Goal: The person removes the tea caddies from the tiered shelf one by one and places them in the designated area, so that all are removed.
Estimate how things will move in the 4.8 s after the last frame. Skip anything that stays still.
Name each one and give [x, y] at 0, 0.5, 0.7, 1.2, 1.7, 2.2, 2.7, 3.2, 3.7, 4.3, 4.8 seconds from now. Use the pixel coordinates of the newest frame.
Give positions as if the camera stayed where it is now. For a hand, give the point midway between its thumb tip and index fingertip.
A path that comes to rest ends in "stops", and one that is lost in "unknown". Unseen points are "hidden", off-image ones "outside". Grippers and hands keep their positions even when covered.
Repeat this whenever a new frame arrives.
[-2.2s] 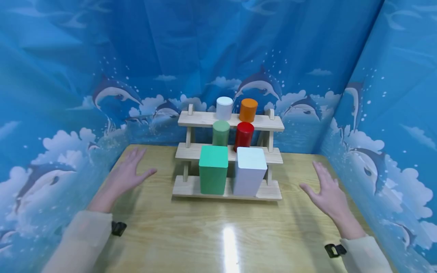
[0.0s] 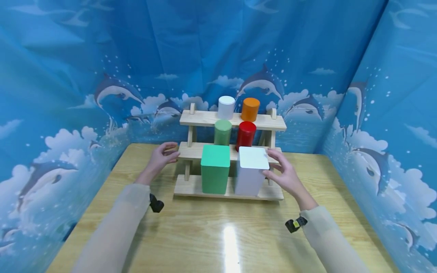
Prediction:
white square tea caddy: [252, 171] [252, 170] [252, 170] [252, 171] [254, 176] [258, 186] [255, 194] [241, 203] [228, 206] [209, 205] [198, 202]
right hand: [265, 161] [260, 162] [258, 163] [258, 163] [262, 171] [268, 183] [266, 192] [250, 201] [236, 203] [216, 203] [205, 202]

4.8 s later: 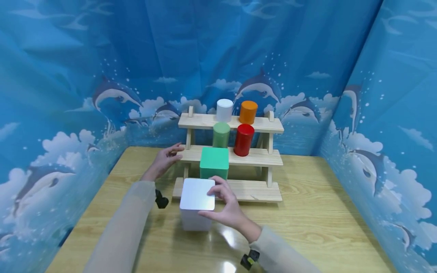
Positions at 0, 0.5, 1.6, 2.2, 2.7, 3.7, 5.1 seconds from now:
white square tea caddy: [197, 204] [188, 204] [183, 202] stops
right hand: [204, 204] [195, 203] [188, 202] [194, 199] [207, 191] [229, 165] [218, 164]

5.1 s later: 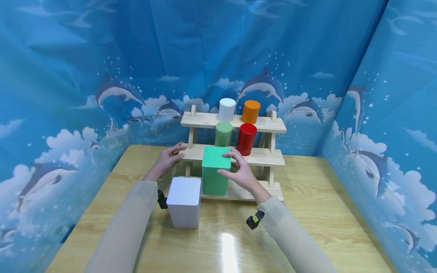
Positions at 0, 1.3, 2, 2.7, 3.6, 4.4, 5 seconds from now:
green square tea caddy: [216, 171] [220, 176] [226, 184] [226, 195] [221, 203] [216, 204] [216, 204]
right hand: [221, 163] [227, 170] [234, 179] [234, 191] [227, 200] [223, 203] [222, 202]

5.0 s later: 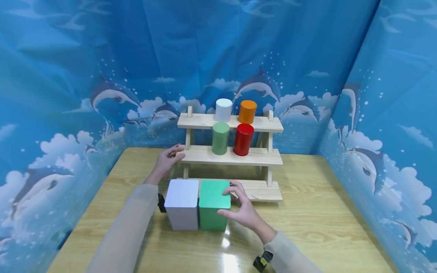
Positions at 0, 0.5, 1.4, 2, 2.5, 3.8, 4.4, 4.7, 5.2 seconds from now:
right hand: [221, 203] [227, 198] [246, 175] [251, 165] [251, 159] [252, 138] [246, 132] stops

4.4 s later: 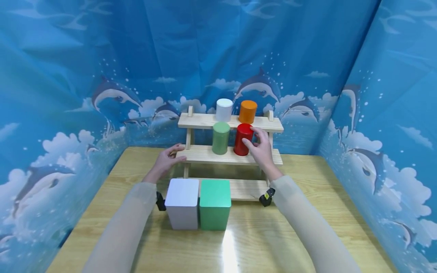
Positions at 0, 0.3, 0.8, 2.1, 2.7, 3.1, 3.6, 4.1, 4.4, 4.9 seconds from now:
red cylindrical tea caddy: [243, 140] [244, 139] [244, 141] [242, 158] [246, 172] [248, 179] [250, 187] [250, 194] [249, 195] [248, 199]
right hand: [246, 132] [244, 132] [245, 134] [246, 153] [251, 167] [253, 174] [254, 182] [254, 188] [253, 190] [251, 194]

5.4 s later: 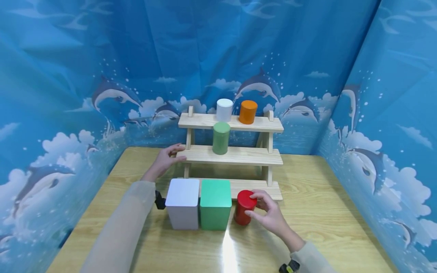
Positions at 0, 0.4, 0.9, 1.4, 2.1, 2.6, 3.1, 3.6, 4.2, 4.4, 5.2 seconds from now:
right hand: [248, 205] [246, 210] [246, 210] [250, 203] [249, 186] [246, 174] [242, 161] [235, 148] [229, 135] [229, 133] [227, 132]

